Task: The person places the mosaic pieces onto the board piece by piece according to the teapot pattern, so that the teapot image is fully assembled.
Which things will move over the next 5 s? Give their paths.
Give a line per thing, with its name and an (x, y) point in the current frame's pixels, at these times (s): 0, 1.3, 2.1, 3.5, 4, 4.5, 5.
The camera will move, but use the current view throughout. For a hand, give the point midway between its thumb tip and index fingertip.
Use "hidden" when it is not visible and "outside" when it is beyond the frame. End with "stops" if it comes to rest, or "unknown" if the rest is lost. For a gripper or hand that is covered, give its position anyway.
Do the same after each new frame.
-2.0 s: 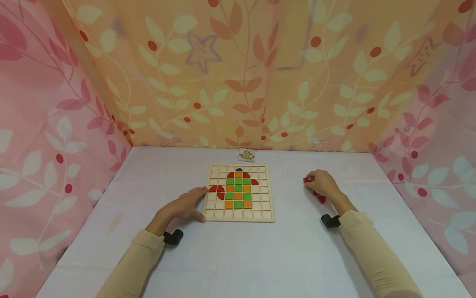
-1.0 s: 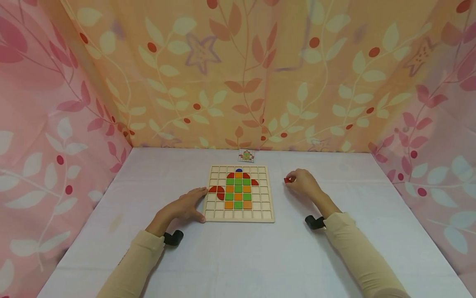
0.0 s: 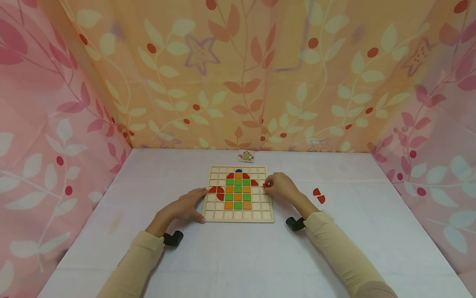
red quarter-circle mosaic piece: (317, 192) (317, 192) (317, 192) (310, 191) (309, 191) (307, 191) (306, 194)
right hand: (264, 189) (278, 185) (310, 187) (310, 189) (308, 191) (307, 194) (307, 196)

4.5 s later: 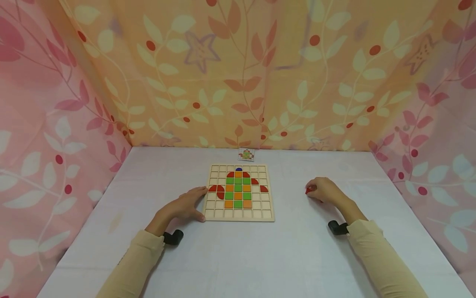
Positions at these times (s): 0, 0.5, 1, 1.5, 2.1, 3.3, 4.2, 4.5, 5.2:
red quarter-circle mosaic piece: (308, 190) (307, 193) (306, 192) (303, 191) (288, 188) (264, 194) stops
right hand: (307, 193) (308, 195) (305, 196) (300, 194) (286, 191) (261, 199) (271, 194) (292, 192) (321, 201)

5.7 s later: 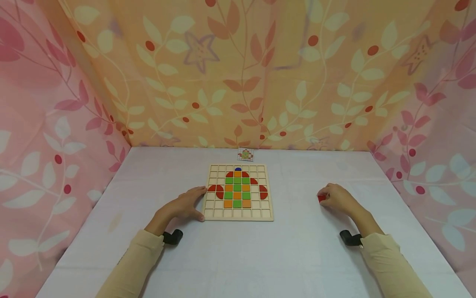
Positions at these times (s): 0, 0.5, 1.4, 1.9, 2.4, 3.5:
red quarter-circle mosaic piece: (321, 199) (319, 197) (290, 189) (270, 190) (259, 195) (255, 200)
right hand: (319, 202) (316, 201) (286, 192) (267, 195) (253, 200) (250, 206)

